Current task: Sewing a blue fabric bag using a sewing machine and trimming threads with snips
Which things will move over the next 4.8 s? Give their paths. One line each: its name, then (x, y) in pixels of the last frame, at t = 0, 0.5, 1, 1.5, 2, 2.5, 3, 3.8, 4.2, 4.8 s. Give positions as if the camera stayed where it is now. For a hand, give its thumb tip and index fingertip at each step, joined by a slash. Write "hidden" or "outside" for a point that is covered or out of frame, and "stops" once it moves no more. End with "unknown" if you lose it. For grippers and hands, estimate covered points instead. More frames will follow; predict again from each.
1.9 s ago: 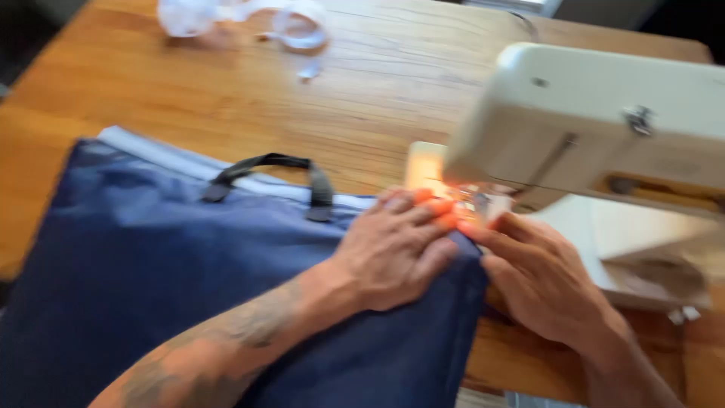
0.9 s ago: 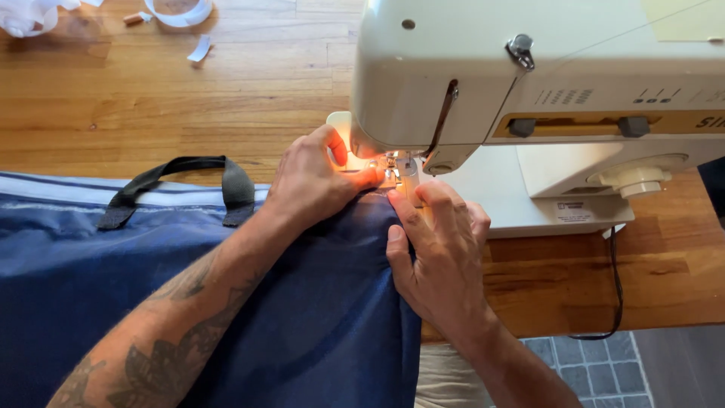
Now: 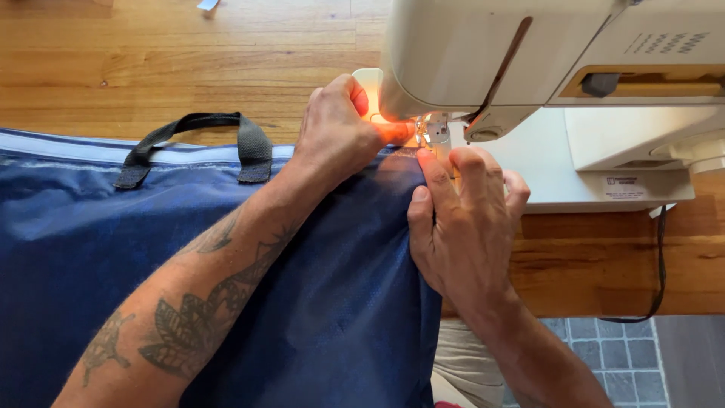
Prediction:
navy blue fabric bag: (215, 266) (217, 260) (220, 253) (220, 252) (247, 227) (269, 239) (259, 249) (215, 262) (220, 262) (232, 271)
left hand: (409, 131)/(360, 117) (411, 125)/(362, 113) (387, 121)/(362, 109) (387, 112)/(363, 106) (381, 120)/(362, 114) outside (370, 116)/(364, 86) (402, 126)/(375, 107) (401, 130)/(375, 108) (374, 146)/(364, 136)
right hand: (422, 189)/(423, 154) (424, 182)/(422, 152) (415, 179)/(418, 156) (409, 172)/(421, 151) (418, 191)/(427, 166) (418, 193)/(427, 169) (423, 199)/(426, 168) (598, 123)/(589, 114) (664, 149)/(691, 131) (521, 265)/(504, 241)

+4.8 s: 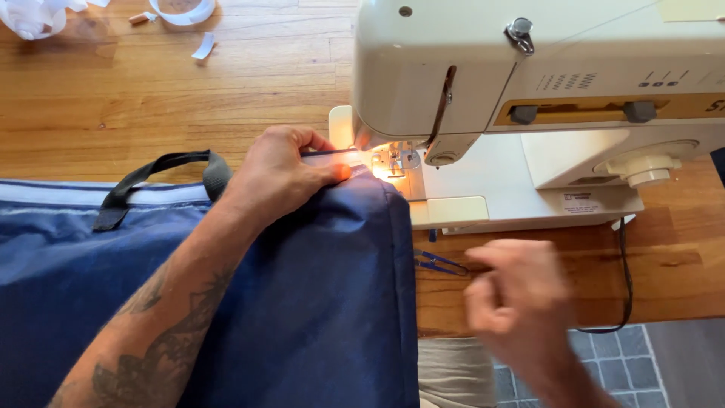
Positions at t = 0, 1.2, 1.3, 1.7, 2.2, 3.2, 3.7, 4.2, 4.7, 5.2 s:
navy blue fabric bag: (215, 295) (218, 291) (218, 294) (217, 299) (189, 360) outside outside outside outside outside
blue thread snips: (439, 263) (367, 181) (365, 179) (389, 192) (443, 267) (462, 280) stops
left hand: (348, 173)/(340, 164) (329, 174)/(329, 147) (330, 174)/(329, 147) (328, 183)/(327, 147) (322, 262)/(314, 215) outside outside outside outside outside
right hand: (491, 278)/(473, 255) (376, 201)/(379, 164) (375, 200)/(378, 164) (394, 205)/(401, 175) (440, 286)/(450, 249) outside outside outside outside outside

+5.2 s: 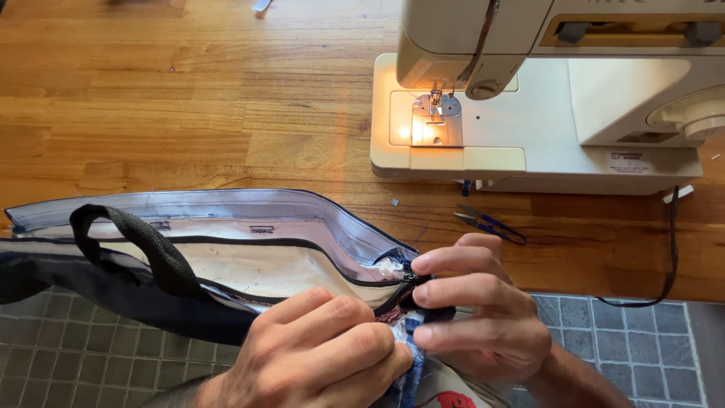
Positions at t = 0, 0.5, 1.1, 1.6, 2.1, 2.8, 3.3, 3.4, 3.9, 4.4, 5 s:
navy blue fabric bag: (215, 272) (157, 282) (221, 307) (217, 331) (231, 315) (233, 305) (181, 281) (201, 275) (196, 310) (170, 338) (186, 311)
left hand: (404, 330)/(389, 359) (396, 296)/(393, 297) (386, 267)/(356, 283) (378, 276)/(369, 285) (386, 239)/(363, 269) (382, 230)/(371, 258) (380, 305)/(377, 303) (379, 343)/(373, 339) outside/(330, 407) outside outside/(332, 386)
right hand: (434, 343)/(422, 341) (416, 306)/(411, 296) (426, 292)/(431, 241) (394, 294)/(392, 284) (417, 269)/(403, 289) (406, 281)/(408, 273) (386, 302)/(406, 268) (399, 346)/(445, 274) (401, 404)/(413, 371) outside/(337, 403) (370, 377)/(389, 344)

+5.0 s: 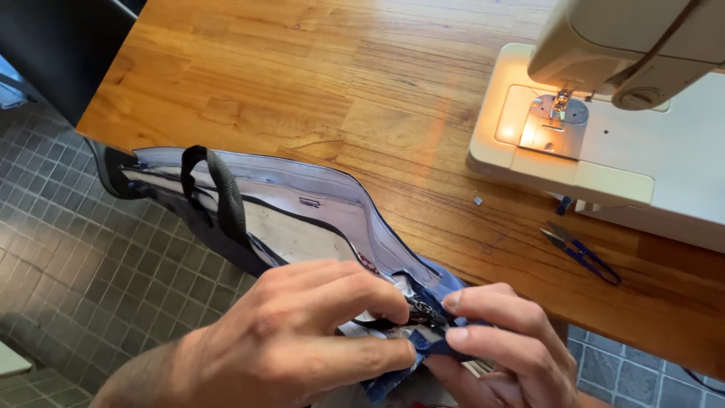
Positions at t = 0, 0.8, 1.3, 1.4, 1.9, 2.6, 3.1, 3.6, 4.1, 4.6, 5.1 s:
navy blue fabric bag: (289, 238) (284, 244) (294, 244) (295, 248) (303, 261) (305, 236) (318, 268) (348, 236) (374, 204) (380, 194) (381, 202)
left hand: (389, 361)/(406, 349) (389, 392)/(406, 357) (407, 375)/(427, 367) (420, 375)/(426, 380) outside/(420, 387) (432, 361)/(440, 350) (453, 218)/(447, 211) (510, 147)/(506, 138) (530, 137)/(526, 137) (513, 127)/(508, 137) (502, 120)/(500, 120)
right hand: (430, 357)/(460, 332) outside/(462, 337) (448, 393)/(443, 353) (456, 387)/(461, 366) (483, 399)/(481, 383) (458, 349)/(448, 317) (452, 242)/(443, 229) (479, 164)/(468, 171) (531, 176)/(532, 161) (499, 217)/(521, 194) (464, 275)/(535, 182)

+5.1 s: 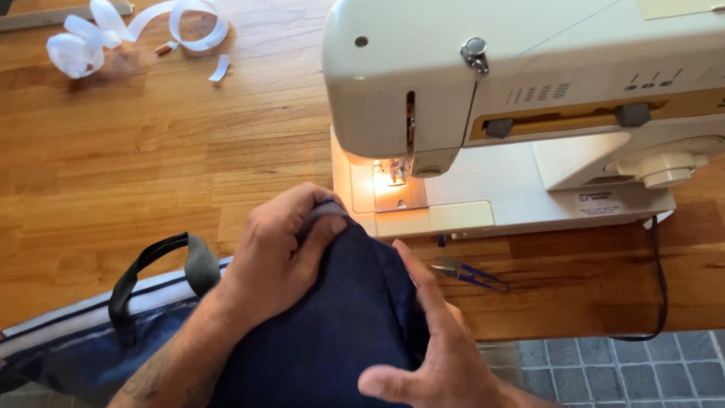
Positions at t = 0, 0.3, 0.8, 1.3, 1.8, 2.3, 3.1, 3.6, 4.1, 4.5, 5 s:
navy blue fabric bag: (255, 346) (242, 359) (244, 337) (271, 305) (277, 285) (289, 291) (282, 244) (282, 283) (250, 312) (254, 330) (262, 313)
left hand: (339, 216)/(341, 213) (233, 231)/(241, 229) (358, 197)/(356, 188) (390, 191)/(358, 206) (382, 175)/(356, 161) (362, 188)/(355, 127) (385, 221)/(394, 189) (388, 220)/(395, 188) (381, 215)/(387, 184) (372, 204)/(363, 218) (391, 170)/(363, 188)
right hand: (363, 378)/(401, 243) (356, 394)/(357, 365) (379, 394)/(360, 345) (429, 250)/(427, 211) (414, 226)/(390, 208) (410, 217)/(391, 201) (413, 229)/(398, 213) (457, 209)/(421, 202) (447, 163)/(462, 129) (423, 174)/(425, 205) (421, 169)/(413, 158)

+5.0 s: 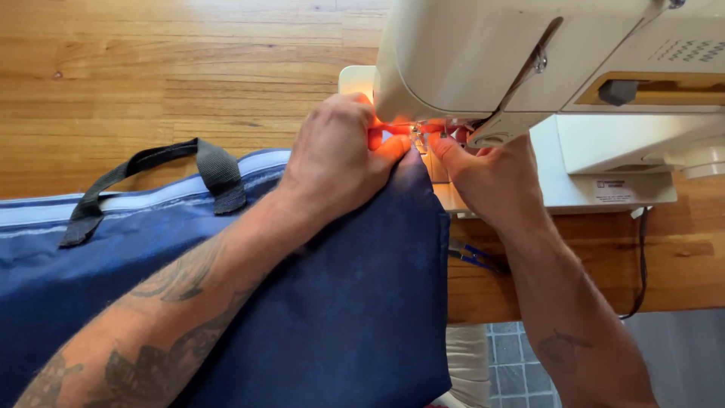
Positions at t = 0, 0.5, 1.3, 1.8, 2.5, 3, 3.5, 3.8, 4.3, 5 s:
navy blue fabric bag: (244, 295) (243, 292) (256, 289) (253, 303) (239, 309) (219, 330) (214, 321) (227, 317) (230, 322) (242, 307)
left hand: (405, 136)/(370, 154) (414, 130)/(381, 142) (391, 130)/(376, 134) (385, 151)/(382, 150) (407, 147)/(367, 143) (402, 157)/(391, 110) (374, 121)/(375, 105) (388, 120)/(381, 102) (403, 178)/(394, 149) (379, 144)/(333, 144)
right hand: (439, 138)/(431, 124) (440, 142)/(457, 155) (448, 145)/(486, 179) (443, 198)/(400, 187) (441, 213)/(395, 192) (437, 233)/(389, 195) (433, 233)/(391, 196) (424, 216)/(390, 195) (432, 225)/(403, 214) (432, 221)/(391, 194)

